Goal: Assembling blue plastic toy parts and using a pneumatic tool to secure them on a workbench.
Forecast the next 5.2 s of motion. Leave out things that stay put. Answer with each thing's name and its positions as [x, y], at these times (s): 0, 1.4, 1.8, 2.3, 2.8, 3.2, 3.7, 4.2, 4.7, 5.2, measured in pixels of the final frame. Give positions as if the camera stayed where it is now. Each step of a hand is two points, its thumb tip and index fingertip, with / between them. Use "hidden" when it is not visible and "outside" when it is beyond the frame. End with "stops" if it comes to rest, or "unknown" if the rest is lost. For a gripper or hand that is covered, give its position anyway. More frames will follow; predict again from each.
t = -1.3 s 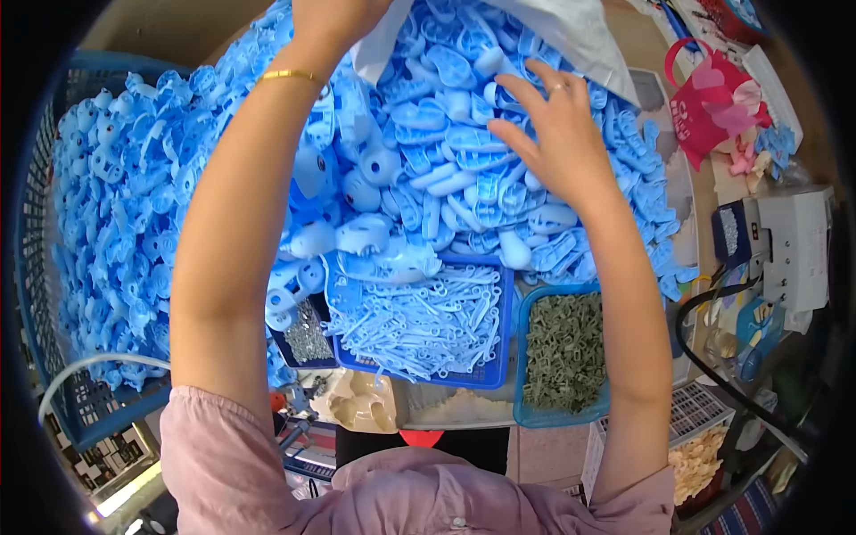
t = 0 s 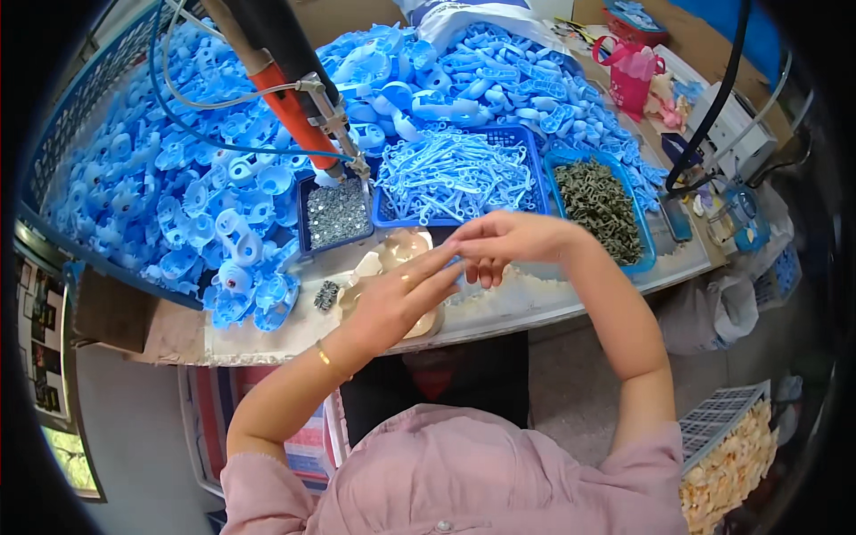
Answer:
beige molded assembly jig: [399, 267] [399, 267] [396, 286] [403, 286] [403, 286] [409, 294] stops
left hand: [448, 291]/[462, 266] [378, 325]/[366, 296] [386, 322]/[361, 285] [401, 351]/[372, 290] [401, 349]/[371, 295] [401, 346]/[370, 294] [430, 220]/[422, 214] [429, 229]/[423, 219] [380, 273]/[381, 266] [366, 280]/[371, 272]
right hand: [460, 251]/[448, 259] [418, 305]/[424, 276] [443, 274]/[460, 256] [498, 202]/[522, 213] [479, 235]/[487, 239] [476, 247]/[485, 245] [474, 204]/[495, 209] [452, 209]/[463, 202] [483, 244]/[478, 234] [467, 131]/[471, 118]

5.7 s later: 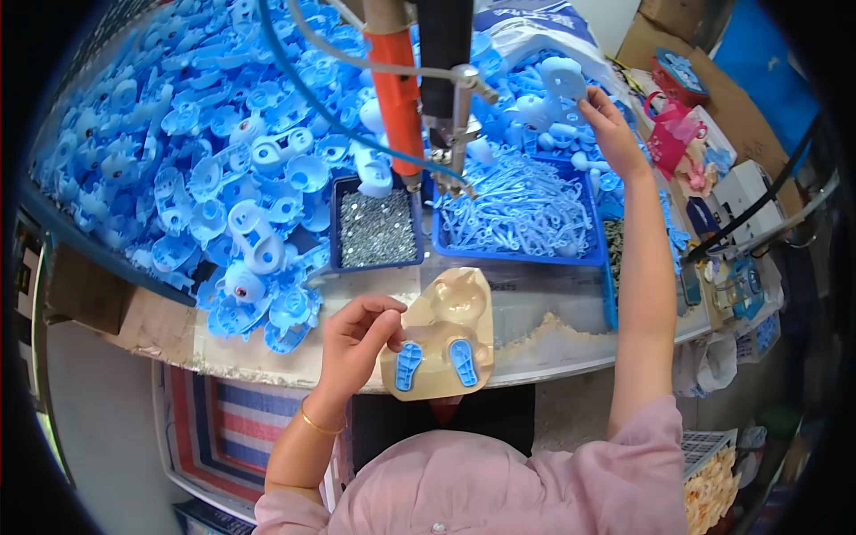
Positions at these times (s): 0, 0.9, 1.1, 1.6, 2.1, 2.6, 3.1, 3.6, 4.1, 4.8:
blue toy animal body shell: [555, 91] [465, 322] [478, 310] [485, 307] [449, 325] [440, 327] [458, 335] stops
left hand: [393, 315]/[399, 311] [389, 332]/[391, 305] [442, 335]/[448, 280] [456, 298]/[473, 285] [359, 308]/[357, 274] [412, 376]/[400, 325] [376, 265]/[393, 239] [492, 283]/[494, 276] [507, 291]/[511, 282] [475, 304]/[478, 297]
right hand: [577, 102]/[566, 96] [484, 364]/[483, 347] [489, 355]/[490, 336] [492, 347]/[486, 328] [462, 366]/[453, 358] [451, 366]/[439, 354] [380, 418]/[369, 367] [472, 325]/[471, 308] [558, 218]/[564, 213] [648, 273]/[655, 265]

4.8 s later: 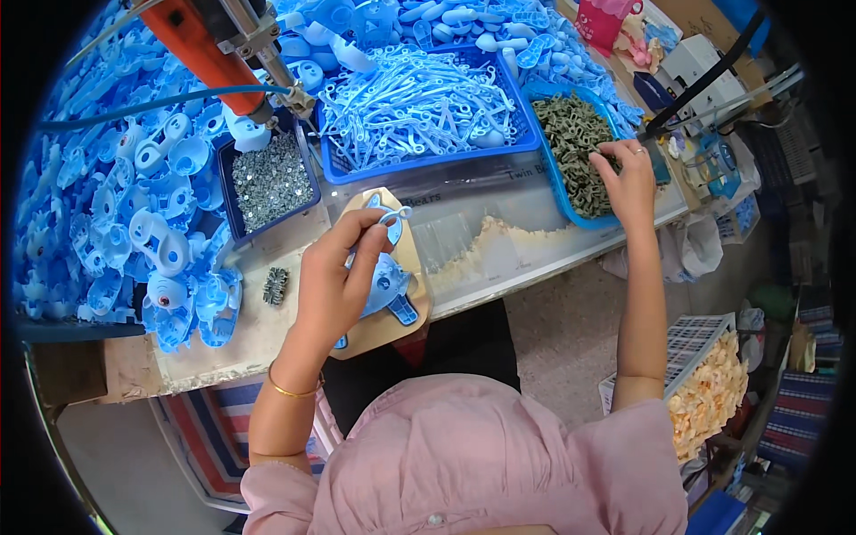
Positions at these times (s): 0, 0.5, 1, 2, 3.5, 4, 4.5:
blue toy animal body shell: [384, 272] [384, 272] [384, 272] [354, 281] [366, 271] [364, 275] [371, 271]
thin blue plastic link rod: [395, 215] [402, 237] [385, 281] [367, 284] [382, 277] [370, 281] [376, 281]
small olive plastic piece: [605, 158] [465, 193] [391, 279] [395, 277] [383, 278] [390, 280] [395, 279]
left hand: [381, 232]/[385, 222] [380, 251]/[386, 245] [370, 293]/[364, 287] [344, 314]/[320, 273] [367, 300]/[359, 273] [351, 304]/[334, 271] [351, 303]/[342, 299]
right hand: [601, 152]/[607, 142] [486, 206]/[478, 192] [392, 276]/[377, 250] [397, 271]/[398, 250] [390, 281]/[403, 252] [392, 277]/[406, 250] [396, 284]/[388, 266]

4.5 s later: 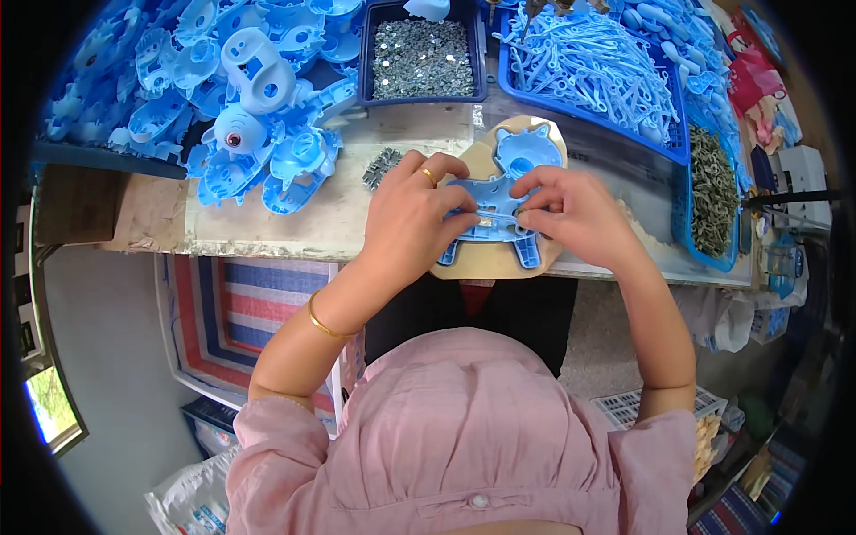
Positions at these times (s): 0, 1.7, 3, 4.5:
blue toy animal body shell: [503, 198] [506, 203] [506, 203] [482, 215]
orange electric screwdriver: hidden outside outside [538, 84]
left hand: [468, 221]/[463, 213] [436, 87]/[425, 79] [488, 179]/[476, 166] [474, 236]/[460, 165]

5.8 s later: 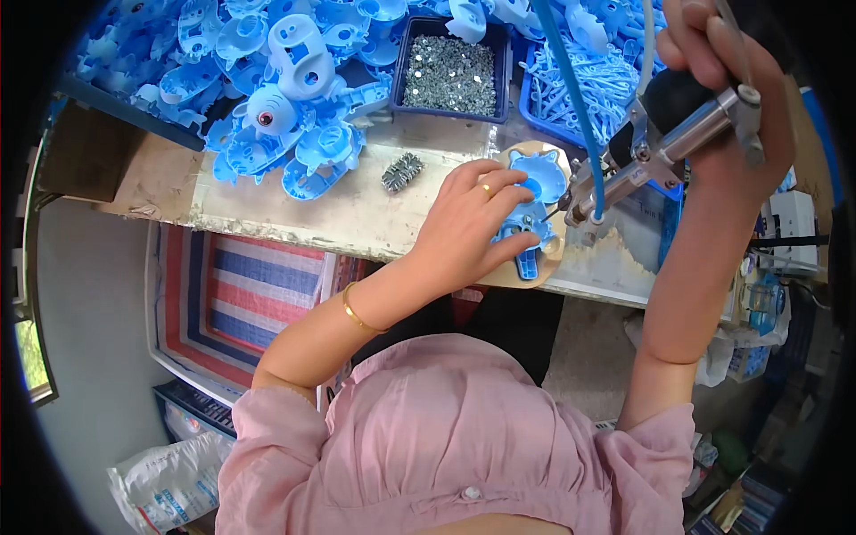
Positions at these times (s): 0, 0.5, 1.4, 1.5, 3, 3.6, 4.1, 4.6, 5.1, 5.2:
blue plastic toy leg: [526, 263] [526, 263] [526, 263] [526, 263] [526, 263] [526, 263] [530, 294] hidden hidden hidden
blue toy animal body shell: [527, 211] [534, 195] [528, 214] [532, 213] [535, 205] [525, 210] [517, 225] [268, 307] [297, 347] [297, 347]
black and silver pneumatic tool: [675, 123] [679, 156] [696, 110] [709, 97] [587, 3] stops
left hand: [527, 240]/[527, 196] [539, 237]/[532, 224] [507, 255]/[502, 220] [509, 256]/[504, 221] [519, 252]/[517, 217] [507, 252]/[501, 224] [456, 275]/[458, 263] [296, 322]/[276, 319] [357, 342]/[350, 335] [351, 341]/[351, 338]

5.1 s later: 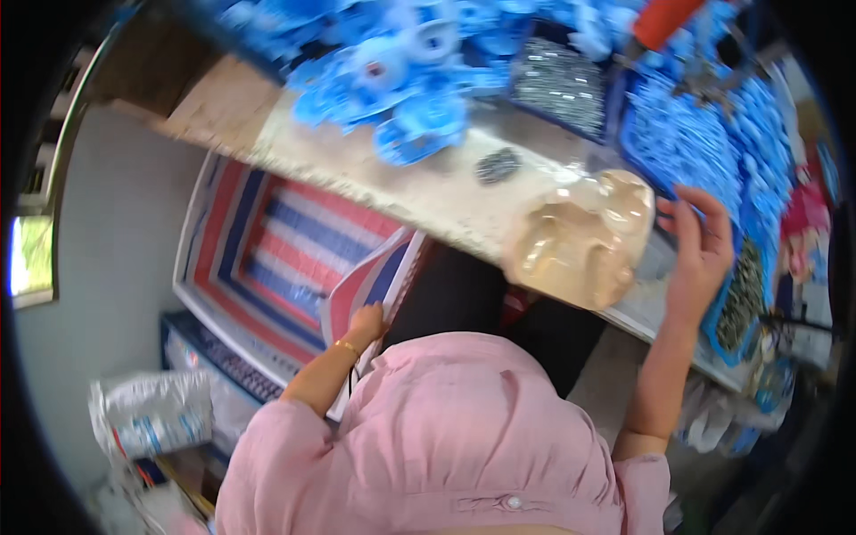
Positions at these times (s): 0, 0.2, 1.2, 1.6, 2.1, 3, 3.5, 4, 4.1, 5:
blue plastic toy leg: hidden hidden [697, 230] [645, 219] [607, 218] [540, 214] [544, 236] [532, 247] stops
blue plastic toy leg: hidden hidden hidden hidden hidden [756, 122] [592, 267] [594, 265] [591, 264] hidden
left hand: [381, 321]/[375, 312] [375, 319]/[375, 316] [649, 266]/[693, 253] [604, 258]/[643, 229] [567, 256]/[599, 225] [512, 259]/[537, 228] [522, 286]/[545, 258] [445, 30]/outside [447, 23]/outside [536, 266]/[555, 184]
right hand: [683, 202]/[682, 188] [688, 206]/[687, 193] [707, 205]/[683, 208] [771, 203]/[775, 189] [755, 122]/[754, 107] [755, 145]/[758, 138] [584, 307]/[591, 296] [583, 281]/[587, 275] [583, 281]/[587, 275] [584, 276]/[577, 246]

